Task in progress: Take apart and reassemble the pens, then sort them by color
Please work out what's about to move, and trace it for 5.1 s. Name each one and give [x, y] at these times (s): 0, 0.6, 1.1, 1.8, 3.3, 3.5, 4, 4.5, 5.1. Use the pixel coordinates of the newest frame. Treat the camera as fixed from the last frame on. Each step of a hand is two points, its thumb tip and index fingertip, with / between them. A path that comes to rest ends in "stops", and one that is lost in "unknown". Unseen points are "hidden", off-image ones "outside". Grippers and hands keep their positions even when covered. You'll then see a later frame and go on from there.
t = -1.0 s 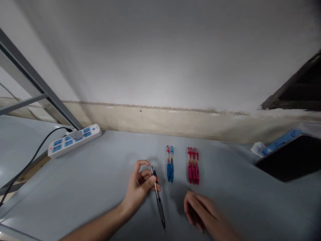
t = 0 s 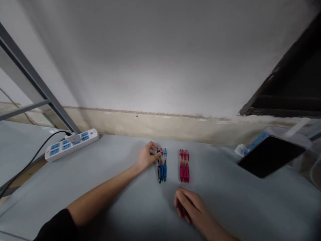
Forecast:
red pen: [181, 165] [181, 165] [179, 165] [186, 178] [162, 189] [162, 189] [162, 189] [162, 189] [167, 186]
left hand: [163, 155]/[157, 150] [160, 175]/[157, 165] [159, 184]/[152, 183] [153, 183]/[157, 190] [153, 185]/[152, 184] [153, 186]/[152, 184] [152, 186]/[151, 184] [152, 188]/[151, 186] [147, 181]/[146, 180]
right hand: [175, 188]/[176, 208] [181, 186]/[171, 182] [178, 184]/[172, 182] [208, 188]/[208, 187] [176, 193]/[176, 206] [178, 190]/[179, 209] [178, 187]/[180, 205] [177, 193]/[182, 199] [190, 192]/[195, 197]

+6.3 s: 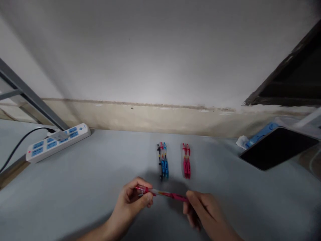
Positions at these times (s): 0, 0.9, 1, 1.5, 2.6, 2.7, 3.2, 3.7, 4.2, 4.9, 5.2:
red pen: [164, 193] [162, 190] [162, 190] [163, 194] [152, 193] [151, 192] [151, 191] [151, 192] [150, 187] [157, 164] [157, 164]
left hand: [152, 192]/[151, 190] [150, 187]/[150, 186] [150, 187]/[150, 186] [154, 192]/[152, 190] [148, 174]/[143, 167] [147, 173]/[143, 166] [147, 173]/[142, 167] [146, 173]/[141, 167] [150, 167]/[146, 158] [155, 176]/[151, 162] [158, 199]/[160, 188]
right hand: [185, 189]/[180, 205] [182, 193]/[182, 204] [182, 193]/[181, 205] [179, 188]/[189, 213] [178, 196]/[183, 209] [178, 196]/[183, 209] [178, 196]/[183, 209] [178, 196]/[182, 209] [179, 197]/[183, 210] [193, 184]/[178, 176] [186, 180]/[177, 181]

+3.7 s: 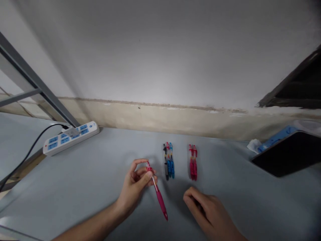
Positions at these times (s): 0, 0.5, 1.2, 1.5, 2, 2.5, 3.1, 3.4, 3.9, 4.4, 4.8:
red pen: [157, 189] [156, 185] [163, 163] stops
red pen: [191, 162] [191, 162] [191, 162] [192, 162] [202, 182] [171, 191] [169, 192] [169, 194] [168, 191] [168, 191] [173, 188]
left hand: [152, 171]/[147, 165] [156, 166]/[153, 156] [161, 174]/[157, 161] [164, 197]/[166, 187] [161, 191]/[163, 186] [156, 183]/[158, 185] [155, 186]/[154, 191] [154, 187]/[153, 188] [152, 186]/[151, 186] [151, 186]/[150, 187] [147, 182]/[147, 183]
right hand: [184, 196]/[188, 209] [185, 197]/[188, 210] [199, 185]/[183, 176] [193, 181]/[183, 181] [218, 188]/[226, 195] [188, 195]/[184, 207] [187, 194]/[183, 209] [187, 191]/[188, 211] [188, 189]/[189, 210] [187, 193]/[190, 201] [198, 191]/[205, 198]

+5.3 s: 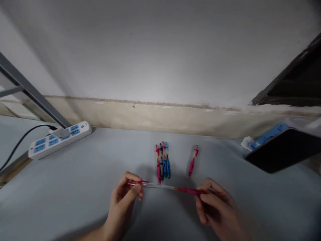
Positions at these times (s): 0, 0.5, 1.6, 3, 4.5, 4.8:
red pen: [170, 188] [163, 194] [163, 196] [152, 199] [151, 185] [155, 162]
left hand: [139, 183]/[140, 184] [147, 189]/[146, 190] [147, 190]/[148, 191] [153, 180]/[149, 168] [153, 169]/[149, 156] [157, 153]/[155, 141]
right hand: [196, 190]/[203, 198] [183, 197]/[182, 198] [182, 202]/[188, 217] [176, 208]/[183, 226] [177, 205]/[184, 222] [179, 199]/[185, 215]

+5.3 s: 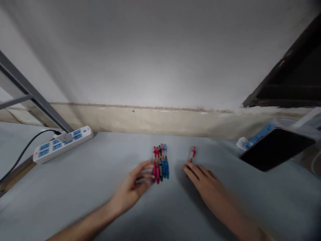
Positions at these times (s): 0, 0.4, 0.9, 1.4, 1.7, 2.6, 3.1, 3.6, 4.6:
red pen: [191, 161] [183, 179] [163, 189] [162, 195] [162, 196] [161, 194] [159, 192] [161, 192] [166, 188]
left hand: [152, 181]/[154, 163] [163, 217]/[168, 200] [151, 189]/[153, 185] [150, 191]/[149, 197] [150, 192]/[148, 198] [150, 194]/[149, 195] [148, 190]/[148, 193] [147, 190]/[148, 193] [144, 185]/[146, 189]
right hand: [202, 178]/[183, 168] [192, 192]/[181, 189] [181, 195]/[177, 196] [178, 201]/[175, 208] [183, 207]/[176, 198] [180, 195]/[179, 212] [180, 192]/[179, 207] [181, 189]/[185, 209] [192, 192]/[200, 197]

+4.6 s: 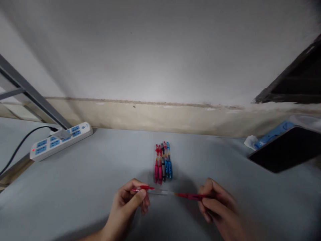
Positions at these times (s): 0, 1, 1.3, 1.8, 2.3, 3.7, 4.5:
red pen: [171, 193] [166, 200] [166, 198] [165, 195] [168, 198] [151, 199] [151, 204]
left hand: [146, 188]/[148, 191] [151, 193]/[152, 197] [150, 192]/[151, 195] [149, 189]/[151, 193] [155, 195]/[157, 194] [152, 180]/[148, 168] [151, 181]/[147, 170]
right hand: [199, 196]/[207, 202] [189, 197]/[185, 215] [189, 196]/[186, 211] [183, 202]/[183, 209] [183, 197]/[195, 229] [180, 202]/[179, 222] [181, 206]/[180, 224]

